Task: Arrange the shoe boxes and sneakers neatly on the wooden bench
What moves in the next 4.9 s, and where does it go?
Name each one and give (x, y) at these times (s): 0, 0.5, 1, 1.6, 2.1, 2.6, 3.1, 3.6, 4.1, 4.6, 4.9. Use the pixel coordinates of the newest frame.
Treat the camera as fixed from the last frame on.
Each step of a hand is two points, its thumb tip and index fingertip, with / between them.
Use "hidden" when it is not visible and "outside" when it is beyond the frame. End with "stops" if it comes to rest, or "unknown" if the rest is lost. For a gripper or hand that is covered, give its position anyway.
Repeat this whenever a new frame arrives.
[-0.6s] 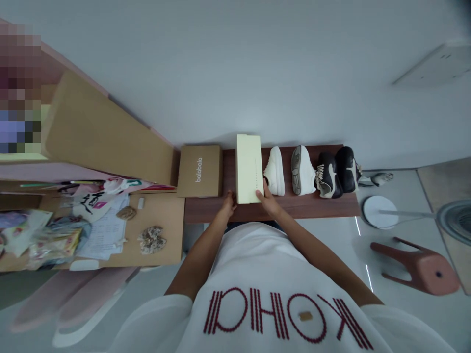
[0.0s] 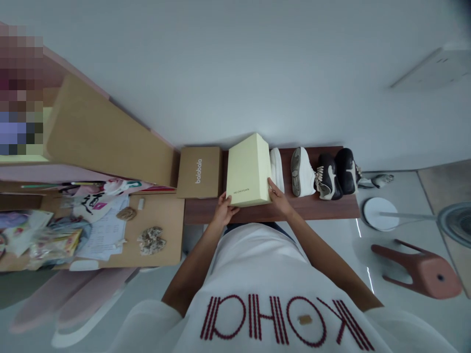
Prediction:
white sneaker: (302, 173) (302, 173) (302, 173) (302, 173) (303, 171) (301, 173) (299, 172) (295, 169) (290, 168) stops
left hand: (231, 195)/(228, 193) (228, 197)/(223, 193) (231, 197)/(224, 190) (226, 200)/(220, 195) (274, 191)/(268, 180) (280, 198)/(269, 189) (284, 194)/(280, 188) (284, 191)/(284, 188) (281, 189)/(281, 187) (287, 186)/(284, 183) (317, 192)/(316, 187)
right hand: (268, 187)/(267, 178) (260, 191)/(261, 181) (258, 195)/(256, 188) (263, 196)/(261, 191) (307, 187)/(305, 184) (302, 196)/(307, 193) (300, 193)/(301, 188) (294, 192)/(295, 190) (291, 190)/(290, 189) (293, 187)/(294, 185) (334, 182)/(328, 181)

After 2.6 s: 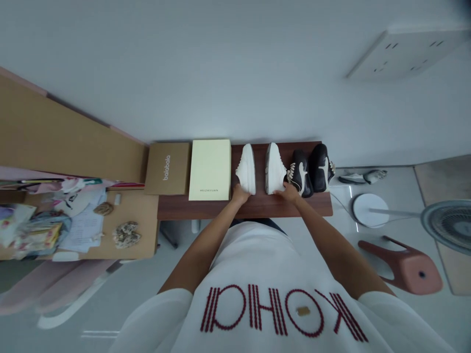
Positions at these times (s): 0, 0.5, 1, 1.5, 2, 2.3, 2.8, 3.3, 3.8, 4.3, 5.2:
white sneaker: (275, 170) (271, 169) (267, 166) stops
black sneaker with cream laces: (300, 174) (300, 174) (300, 174) (300, 174) (300, 174) (300, 174) (301, 171) (292, 166) stops
left hand: (250, 196)/(242, 186) (254, 192)/(251, 186) (253, 189)/(254, 186) (251, 187)/(253, 185) (255, 184)/(255, 180) (285, 190)/(285, 185) (302, 196)/(297, 195) (301, 188)/(298, 186) (300, 181)/(299, 182) unknown
right hand: (275, 193)/(280, 190) (269, 191)/(272, 186) (263, 190)/(266, 188) (261, 188)/(261, 187) (262, 185)/(264, 183) (301, 181)/(298, 179) (316, 185)/(321, 185) (311, 187)/(312, 184) (309, 181)/(308, 180) (307, 180)/(308, 179) (267, 186)/(267, 182)

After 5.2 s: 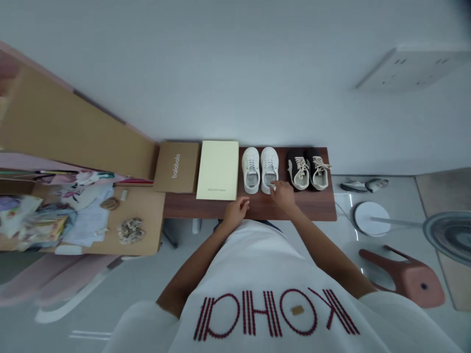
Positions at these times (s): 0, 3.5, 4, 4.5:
pale yellow shoe box: (218, 170) (227, 169) stops
left hand: (246, 204)/(250, 200) (227, 203)/(227, 186) (217, 199)/(218, 186) unknown
right hand: (273, 188)/(272, 185) (238, 176)/(240, 176) (234, 188)/(247, 181) (182, 184)/(195, 178)

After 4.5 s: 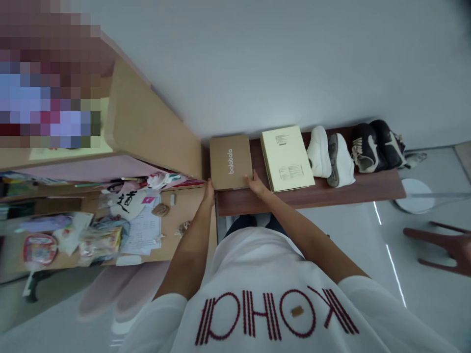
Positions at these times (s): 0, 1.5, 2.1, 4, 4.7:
right hand: (244, 176)/(249, 170) (263, 193)/(262, 192) (255, 183)/(258, 176) (245, 175)/(250, 170) (232, 185)/(236, 177)

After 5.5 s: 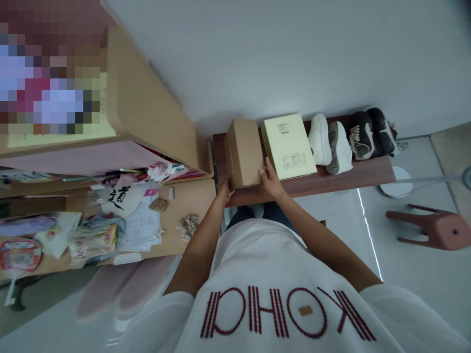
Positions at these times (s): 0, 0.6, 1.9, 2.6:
brown balabala shoe box: (244, 154) (237, 151) (235, 150) (235, 148)
left hand: (228, 177)/(229, 176) (222, 175)/(217, 171) unknown
right hand: (259, 168)/(263, 158) (259, 165)/(262, 160) (252, 163)/(256, 159) (307, 148)/(306, 142)

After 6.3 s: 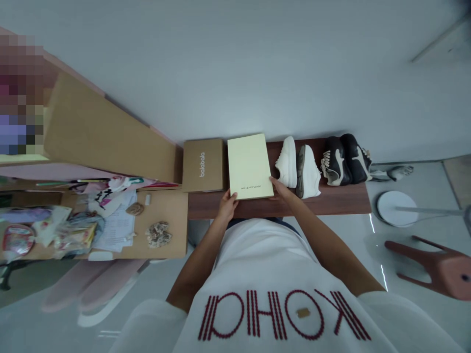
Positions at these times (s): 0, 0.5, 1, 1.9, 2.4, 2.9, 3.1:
white sneaker: (287, 162) (287, 162) (287, 162) (292, 162) (283, 160) (279, 160) (278, 159)
white sneaker: (309, 173) (309, 173) (309, 173) (310, 170) (307, 160) (296, 159) (294, 159)
left hand: (238, 193)/(234, 187) (233, 191)/(230, 187) (235, 196)/(227, 193) (289, 183)/(284, 177) (289, 181)/(286, 177) (284, 179)/(283, 178) (284, 179)/(283, 178)
right hand: (270, 178)/(265, 181) (264, 178)/(261, 179) (294, 182)/(293, 179) (307, 190)/(311, 191) (301, 184)/(302, 182) (287, 182)/(288, 181) (288, 181)/(288, 180)

